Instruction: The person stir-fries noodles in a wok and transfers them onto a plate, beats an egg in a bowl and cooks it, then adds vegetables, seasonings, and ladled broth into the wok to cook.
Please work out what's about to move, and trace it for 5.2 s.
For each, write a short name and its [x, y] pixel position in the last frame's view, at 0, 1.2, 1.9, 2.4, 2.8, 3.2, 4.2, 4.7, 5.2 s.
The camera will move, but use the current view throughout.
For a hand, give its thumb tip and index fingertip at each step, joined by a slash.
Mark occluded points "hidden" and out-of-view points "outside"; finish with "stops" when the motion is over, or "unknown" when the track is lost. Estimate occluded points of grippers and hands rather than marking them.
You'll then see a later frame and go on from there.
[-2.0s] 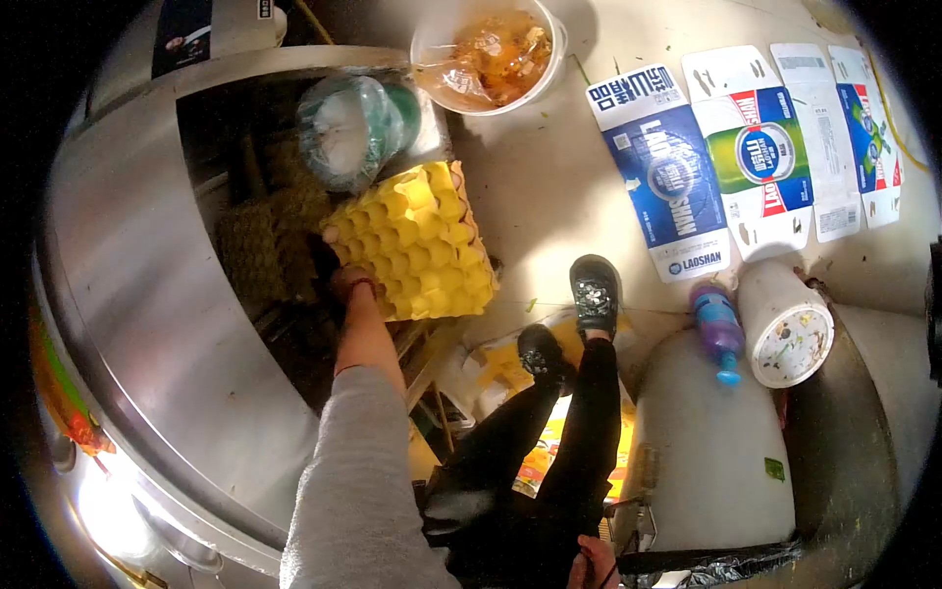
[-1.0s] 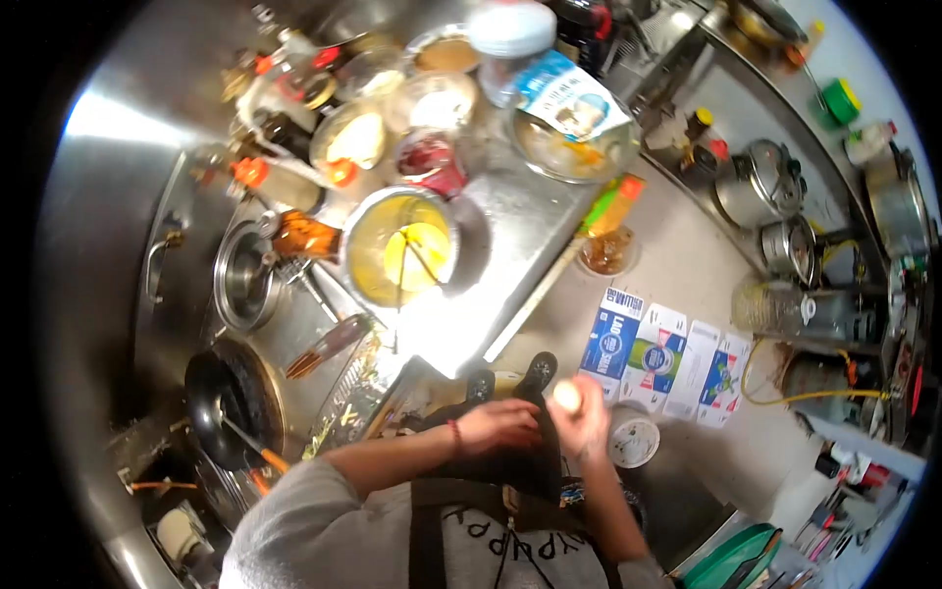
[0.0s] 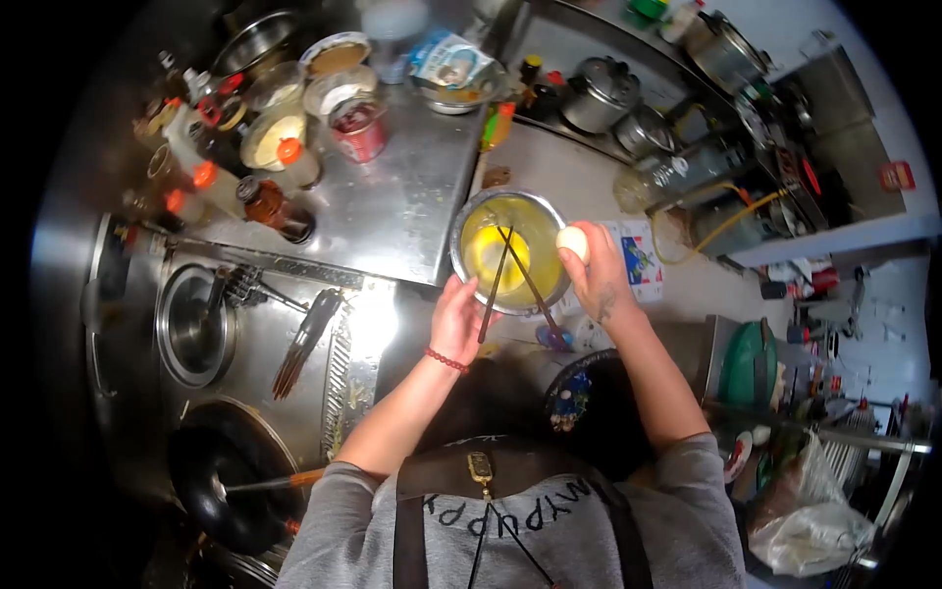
egg: [571, 243] [620, 458] hidden hidden hidden hidden hidden hidden hidden
steel mixing bowl: [511, 252] [554, 452] [421, 565] outside outside [243, 581] [185, 477] [360, 241] [357, 210]
pair of dark chopsticks: [512, 277] [553, 477] [447, 533] [430, 584] outside outside [218, 526] [347, 280] [384, 226]
long steel ladle with wooden handle: [265, 484] [265, 484] [265, 484] [265, 484] [265, 484] [266, 486] [282, 512] [273, 508] [273, 508]
left hand: [472, 282]/[475, 267] [526, 492]/[531, 481] outside outside outside outside [206, 513]/[203, 502] [354, 281]/[352, 279] [445, 541]/[444, 530]
right hand: [572, 249]/[580, 229] [623, 469]/[641, 450] [481, 547]/[473, 542] [449, 583]/[442, 579] outside [318, 493]/[316, 481] [364, 535]/[335, 520] [558, 445]/[563, 426] [387, 441]/[365, 415]

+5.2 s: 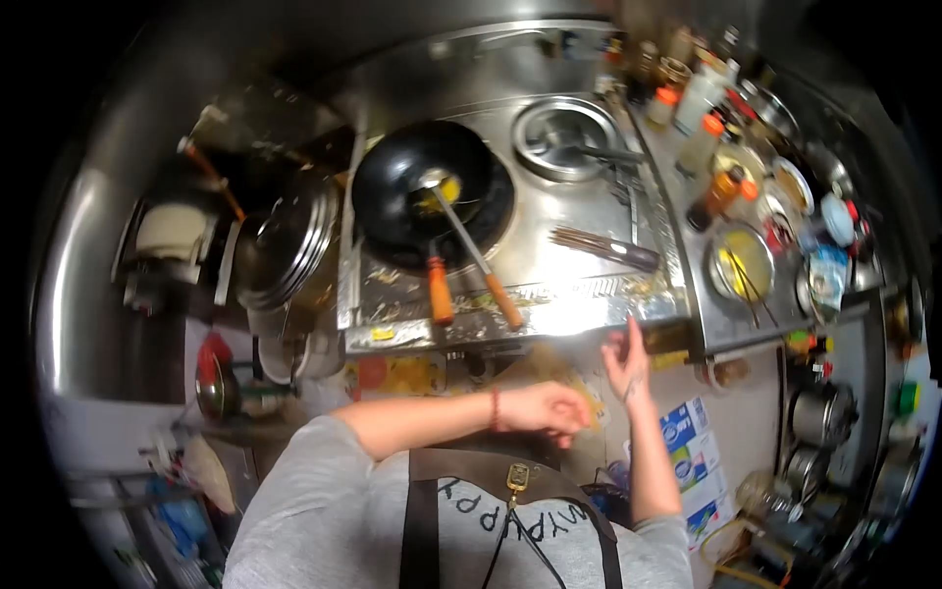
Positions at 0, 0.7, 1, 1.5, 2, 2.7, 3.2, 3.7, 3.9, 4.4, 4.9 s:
long steel ladle with wooden handle: [469, 246] [430, 249] [415, 243] [470, 219] hidden hidden hidden hidden hidden [488, 226] [488, 226]
white ceramic bowl with blue rim: hidden hidden hidden outside outside outside outside outside outside [220, 588] [233, 552]
left hand: [577, 432]/[584, 427] [327, 514]/[328, 514] [333, 497]/[336, 499] [375, 545]/[373, 541] [348, 573]/[347, 573] outside outside outside outside outside [248, 557]/[249, 557]
right hand: [604, 350]/[620, 323] [489, 319]/[484, 278] [454, 292]/[449, 266] [512, 266]/[509, 247] [270, 370]/[254, 350] [252, 473]/[249, 468] [272, 504]/[267, 496] [302, 551]/[302, 542] [296, 557]/[296, 548] [337, 566]/[339, 558] [390, 565]/[395, 555]

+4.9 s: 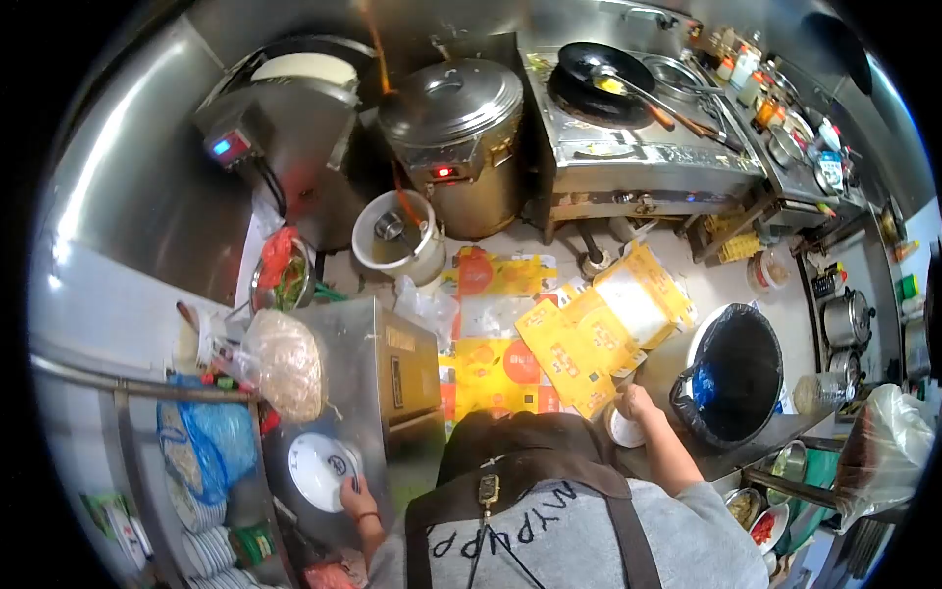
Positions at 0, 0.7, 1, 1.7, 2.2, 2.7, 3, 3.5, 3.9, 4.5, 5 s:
long steel ladle with wooden handle: [656, 102] [656, 102] [656, 102] [664, 95] [638, 87] [621, 91] [641, 95] [628, 121] [676, 302] [763, 533] [748, 546]
left hand: [355, 474]/[350, 478] [430, 204]/[425, 212] [449, 169]/[445, 174] [489, 189]/[484, 190] [482, 203]/[478, 205] [474, 261]/[470, 263] [482, 221]/[479, 219] [632, 141]/[641, 153] [684, 321]/[685, 336] [730, 541]/[736, 531] [740, 572]/[738, 568]
right hand: [616, 396]/[616, 384] [646, 263]/[648, 255] [685, 143]/[689, 132] [700, 113]/[701, 110] [645, 97]/[645, 106] [632, 102]/[634, 100] [642, 111]/[649, 119] [629, 149]/[624, 153] [658, 469]/[661, 454] outside outside

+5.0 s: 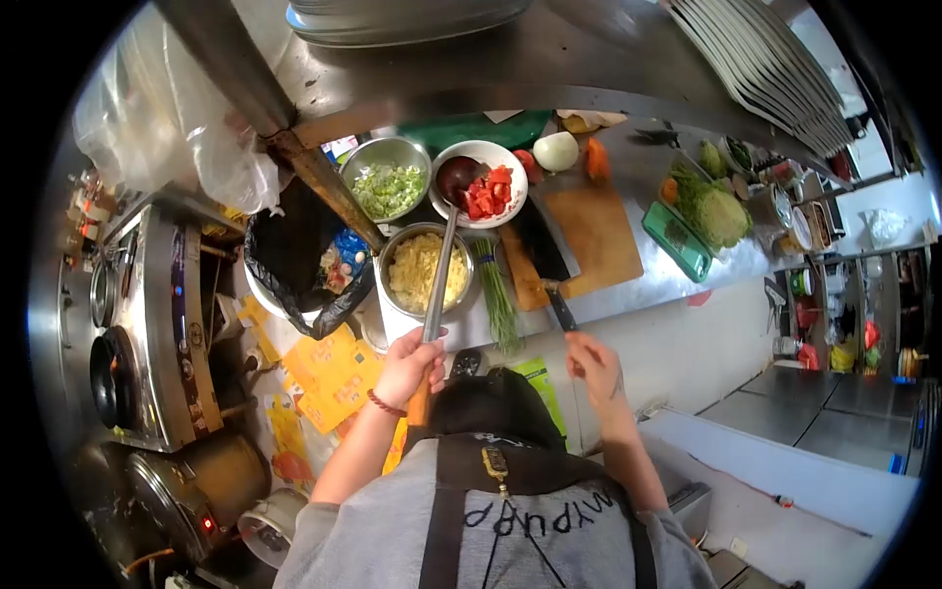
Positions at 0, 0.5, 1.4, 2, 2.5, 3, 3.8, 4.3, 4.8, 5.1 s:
long steel ladle with wooden handle: [442, 277] [456, 288] [372, 421] [188, 528] [98, 447] [116, 420] hidden hidden [115, 408] [115, 408]
portion of chopped tomato: [484, 196] [473, 194] [433, 262] [176, 363] [87, 388] hidden hidden hidden hidden hidden
handful of leafy greens: outside outside outside outside outside outside outside outside [89, 424] [108, 414]
left hand: [440, 341]/[443, 331] [473, 361]/[475, 344] [386, 494]/[396, 473] [223, 554]/[220, 536] [122, 456]/[121, 449] outside outside outside [93, 465]/[94, 464] [173, 560]/[171, 554]
right hand: [577, 349]/[571, 344] [497, 147]/[495, 143] [404, 227]/[397, 220] [221, 448]/[212, 443] [108, 442]/[113, 445] [126, 416]/[117, 410] [230, 535]/[229, 529] [228, 512]/[228, 509] [214, 448]/[215, 441] [231, 489]/[231, 485]

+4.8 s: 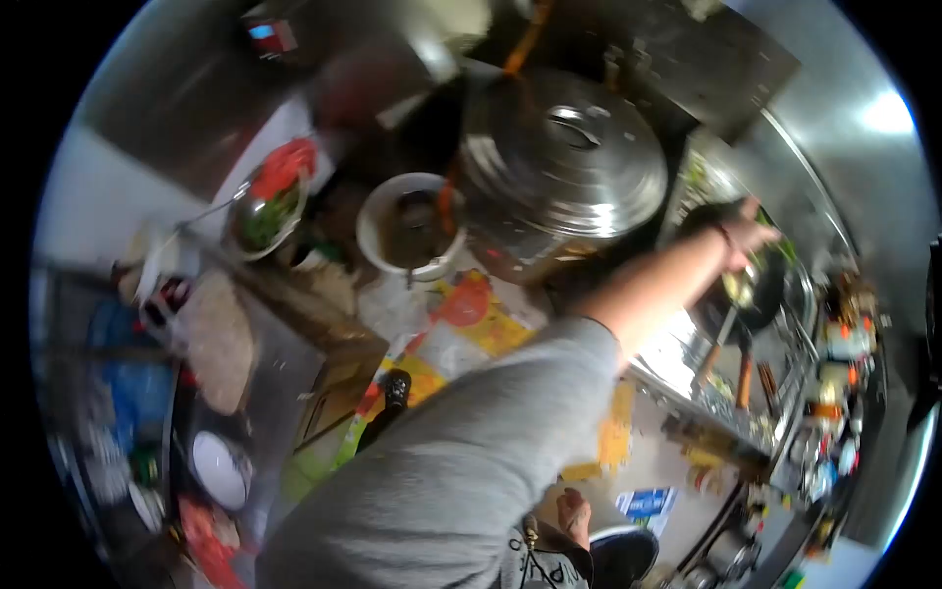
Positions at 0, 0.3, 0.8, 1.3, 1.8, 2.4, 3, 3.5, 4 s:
long steel ladle with wooden handle: [723, 333] [723, 333] [723, 333] [723, 333] [723, 333] [723, 333] [723, 333] [761, 337] [788, 367]
handful of leafy greens: [773, 236] [773, 271] stops
handful of bean sprouts: hidden hidden [93, 408] [110, 395] [97, 394] [109, 336] [756, 248] [750, 275] [750, 275]
left hand: [770, 239]/[756, 204] [499, 335]/[515, 304] [145, 484]/[141, 476] [134, 492]/[130, 486] [93, 424]/[89, 403] [120, 350]/[124, 327] [820, 239]/[794, 244] [755, 301]/[757, 308] [766, 402]/[765, 400]
right hand: [550, 503]/[554, 498] [500, 468]/[504, 459] [110, 422]/[104, 419] [105, 404]/[99, 388] [85, 394]/[79, 373] [116, 434]/[99, 397] [792, 293]/[810, 282] [743, 388]/[746, 379] [796, 424]/[794, 410]

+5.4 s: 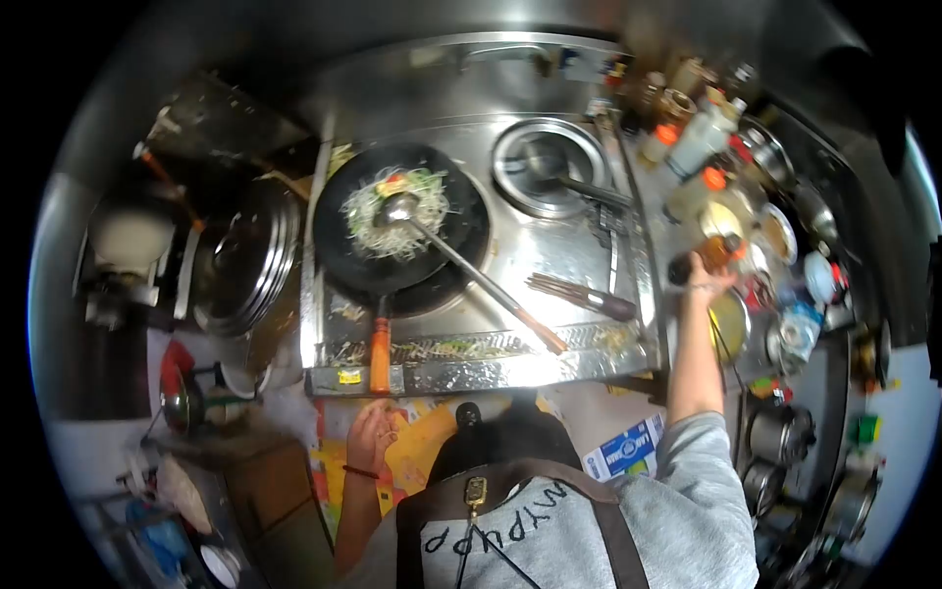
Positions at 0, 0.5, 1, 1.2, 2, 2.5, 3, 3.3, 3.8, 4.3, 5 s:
long steel ladle with wooden handle: [474, 274] [474, 274] [474, 274] [474, 274] [467, 266] [479, 323] [475, 261] [493, 287] [717, 211] [742, 257] [731, 270]
black wok with orange handle: [389, 216] [389, 216] [389, 216] [389, 216] [391, 219] [383, 245] [390, 239] [407, 217] stops
portion of chopped tomato: [393, 181] [393, 181] [393, 181] [393, 181] [393, 181] [367, 234] hidden hidden hidden hidden hidden
handful of leafy greens: [419, 187] [419, 187] [419, 187] [419, 187] [419, 187] [409, 220] hidden hidden hidden hidden hidden
handful of bean sprouts: [395, 216] [395, 216] [395, 216] [395, 216] [395, 216] [375, 266] [393, 230] [434, 210] stops
amber sauce bottle: [706, 258] [525, 169] [478, 167] [529, 190] [703, 250] stops
left hand: [369, 407]/[377, 405] [366, 450]/[369, 447] [388, 491]/[385, 487] [383, 468]/[385, 466] [372, 376]/[391, 369] [363, 398]/[373, 396] [372, 387]/[383, 390] [528, 390]/[523, 363] [772, 319]/[769, 304] [771, 326]/[772, 309] [755, 327]/[754, 309]
right hand: [693, 252]/[727, 257] [543, 169]/[544, 153] [491, 190]/[494, 168] [518, 206]/[536, 175] [540, 324]/[544, 293] [591, 369]/[580, 348] [565, 379]/[556, 356] [581, 404]/[553, 399] [787, 298]/[785, 290] [783, 287]/[781, 279] [793, 275]/[786, 274]

